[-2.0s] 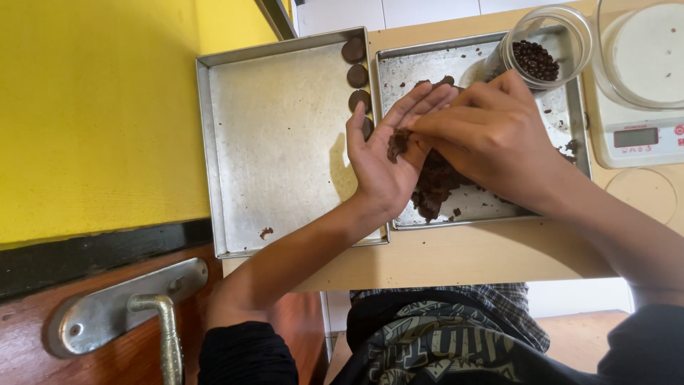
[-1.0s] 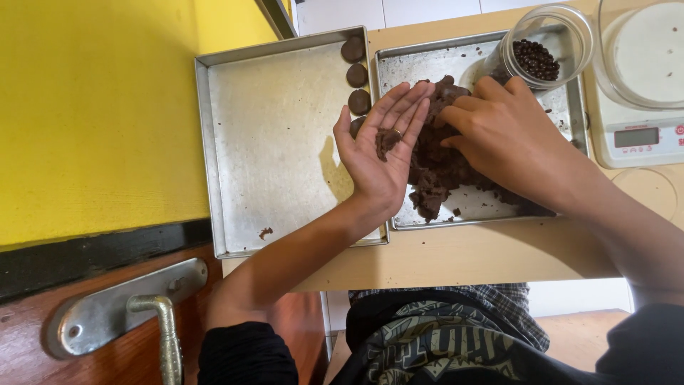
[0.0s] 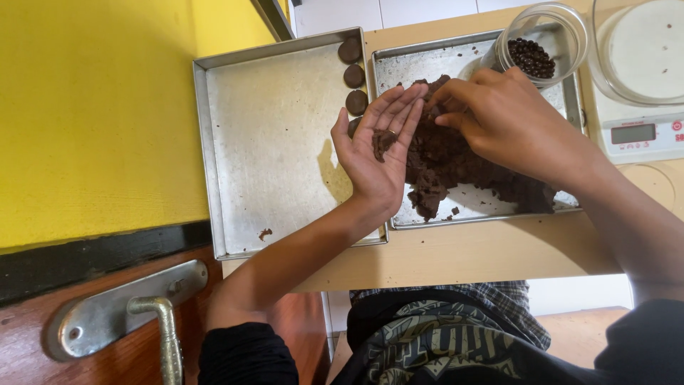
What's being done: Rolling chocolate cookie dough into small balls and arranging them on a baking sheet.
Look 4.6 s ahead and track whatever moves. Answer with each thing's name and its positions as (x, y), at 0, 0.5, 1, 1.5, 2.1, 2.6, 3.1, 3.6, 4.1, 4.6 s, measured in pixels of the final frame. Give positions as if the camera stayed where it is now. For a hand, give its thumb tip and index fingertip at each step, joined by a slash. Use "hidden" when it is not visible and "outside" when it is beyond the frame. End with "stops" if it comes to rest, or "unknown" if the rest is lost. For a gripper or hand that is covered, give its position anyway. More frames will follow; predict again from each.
chocolate dough ball: (383, 143) (384, 144) (391, 146) (390, 151) (388, 157) (389, 152) (398, 148) (408, 145) (413, 140) (419, 136)
left hand: (343, 108)/(402, 92) (346, 109)/(402, 90) (351, 103)/(423, 82) (345, 104)/(418, 79) (348, 105)/(427, 86) (341, 99)/(425, 75) (344, 92)/(446, 77) (346, 81)/(462, 75) (344, 86)/(457, 81) (360, 90)/(465, 93)
right hand: (441, 120)/(437, 105) (448, 112)/(428, 87) (404, 143)/(395, 131) (403, 163)/(394, 139) (396, 159)/(387, 151) (388, 191)/(380, 128) (392, 229)/(365, 163) (424, 199)/(401, 136) (412, 238)/(382, 176) (425, 196)/(395, 97)

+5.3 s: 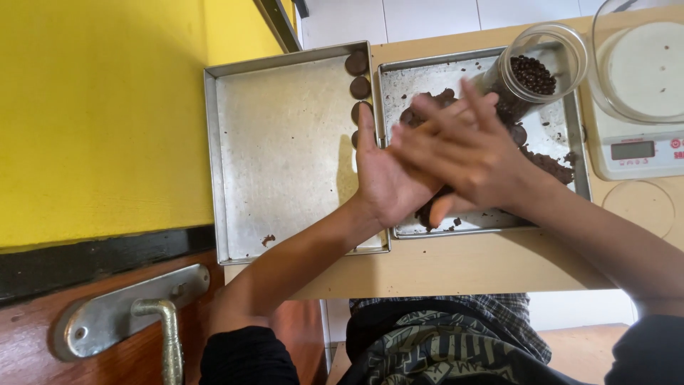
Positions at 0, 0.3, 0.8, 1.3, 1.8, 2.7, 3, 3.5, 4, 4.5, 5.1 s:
chocolate dough ball: (417, 153) (413, 156) (408, 159) (415, 167) (423, 175) (398, 142) (367, 160) hidden hidden hidden hidden
left hand: (360, 101)/(468, 101) (361, 104)/(455, 101) (360, 104)/(430, 133) (375, 203)/(371, 112) (380, 97)/(485, 102) (456, 220)/(464, 222) (449, 247)/(505, 277) (398, 130)/(448, 163) (370, 107)/(465, 115) (376, 107)/(472, 119) (380, 109)/(474, 138)
right hand: (434, 227)/(390, 139) (434, 209)/(391, 128) (478, 197)/(413, 110) (400, 248)/(359, 144) (498, 182)/(412, 93) (394, 136)/(385, 109) (363, 157)/(366, 154) (431, 148)/(388, 137) (496, 154)/(469, 110) (454, 176)/(463, 105) (452, 183)/(460, 146)

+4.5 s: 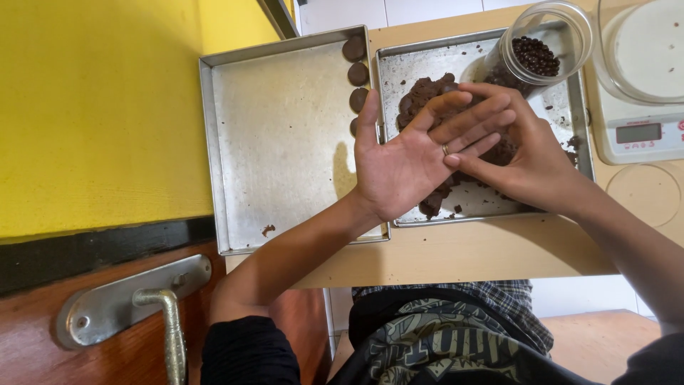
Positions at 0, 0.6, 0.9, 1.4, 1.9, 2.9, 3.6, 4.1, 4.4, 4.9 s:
chocolate dough ball: hidden hidden hidden hidden hidden hidden (407, 134) (401, 122) stops
left hand: (371, 90)/(470, 100) (376, 93)/(471, 120) (390, 105)/(487, 159) (483, 228)/(484, 229) (443, 173)/(454, 186) (346, 105)/(396, 117) (364, 91)/(437, 85) (344, 96)/(415, 84) (343, 95)/(416, 82) (347, 96)/(418, 87)
right hand: (452, 161)/(461, 86) (450, 169)/(459, 129) (451, 169)/(456, 101) (483, 153)/(480, 89) (480, 148)/(464, 118) (469, 119)/(459, 128) (423, 167)/(402, 146) (466, 124)/(455, 114) (460, 137)/(443, 129) (431, 148)/(461, 139)

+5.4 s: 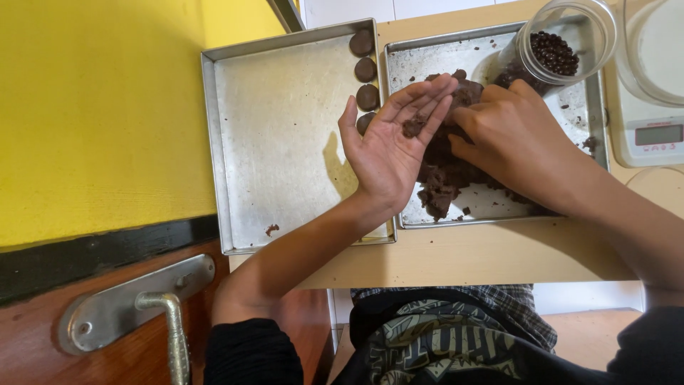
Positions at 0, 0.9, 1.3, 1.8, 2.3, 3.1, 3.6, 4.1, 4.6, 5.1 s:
chocolate dough ball: (413, 126) (416, 128) (416, 145) (404, 152) (402, 160) (406, 162) (404, 161) (406, 157) (407, 154) (409, 150)
left hand: (355, 96)/(431, 89) (358, 96)/(437, 80) (353, 99)/(433, 81) (349, 96)/(433, 80) (352, 96)/(441, 79) (355, 94)/(445, 80) (355, 97)/(443, 84) (353, 96)/(440, 81) (358, 93)/(450, 81) (353, 88)/(448, 72)
right hand: (452, 134)/(475, 137) (427, 126)/(426, 111) (408, 163)/(422, 108) (406, 180)/(400, 127) (419, 166)/(395, 148) (405, 174)/(397, 163) (404, 178)/(399, 162) (424, 161)/(393, 157) (400, 167)/(396, 146) (398, 171)/(390, 122)

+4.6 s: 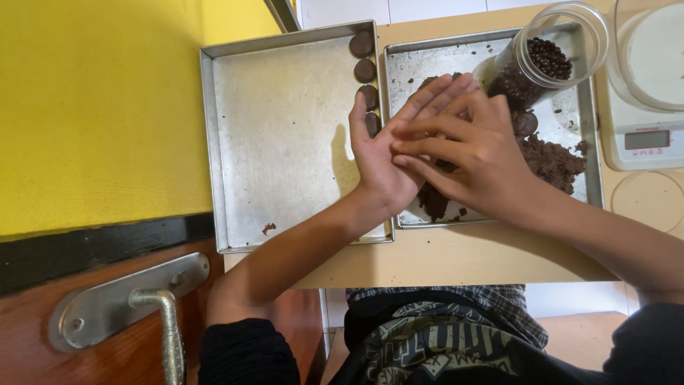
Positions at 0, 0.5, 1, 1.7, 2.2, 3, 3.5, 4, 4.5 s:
chocolate dough ball: (407, 152) (408, 148) (411, 161) (420, 148) hidden hidden (421, 163) (431, 153) (365, 166)
left hand: (359, 91)/(449, 81) (354, 86)/(447, 72) (346, 87)/(451, 67) (351, 87)/(459, 75) (362, 86)/(460, 83) (391, 236)/(352, 119) (368, 96)/(447, 93) (415, 112)/(440, 119) (494, 278)/(500, 287)
right hand: (400, 165)/(396, 143) (398, 169)/(390, 121) (437, 235)/(403, 183) (444, 185)/(406, 175) (451, 213)/(389, 123) (390, 218)/(351, 119) (448, 121)/(430, 96) (441, 159)/(434, 142) (361, 160)/(363, 159)

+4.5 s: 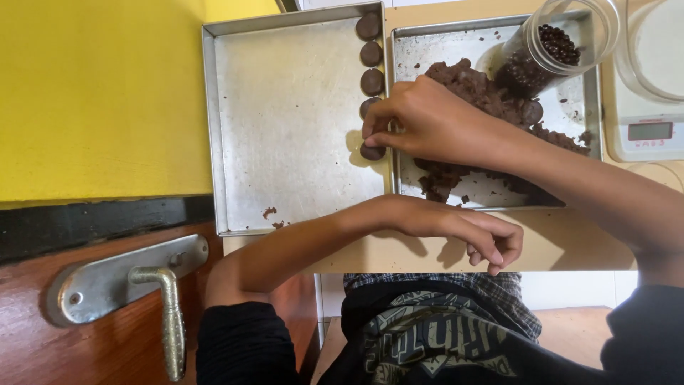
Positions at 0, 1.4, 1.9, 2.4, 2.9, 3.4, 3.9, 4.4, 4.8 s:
left hand: (501, 260)/(505, 271) (493, 259)/(497, 266) (485, 264)/(510, 274) (480, 262)/(502, 272) (447, 135)/(464, 153) (374, 83)/(413, 97) (374, 82)/(414, 93) (382, 87)/(426, 91) (389, 74)/(457, 71)
right hand: (368, 143)/(370, 142) (379, 148)/(385, 125) (384, 156)/(386, 157) (393, 152)/(375, 153) (481, 116)/(455, 83) (474, 106)/(485, 89) (489, 91)/(495, 102) (481, 136)/(498, 132) (456, 146)/(421, 121)

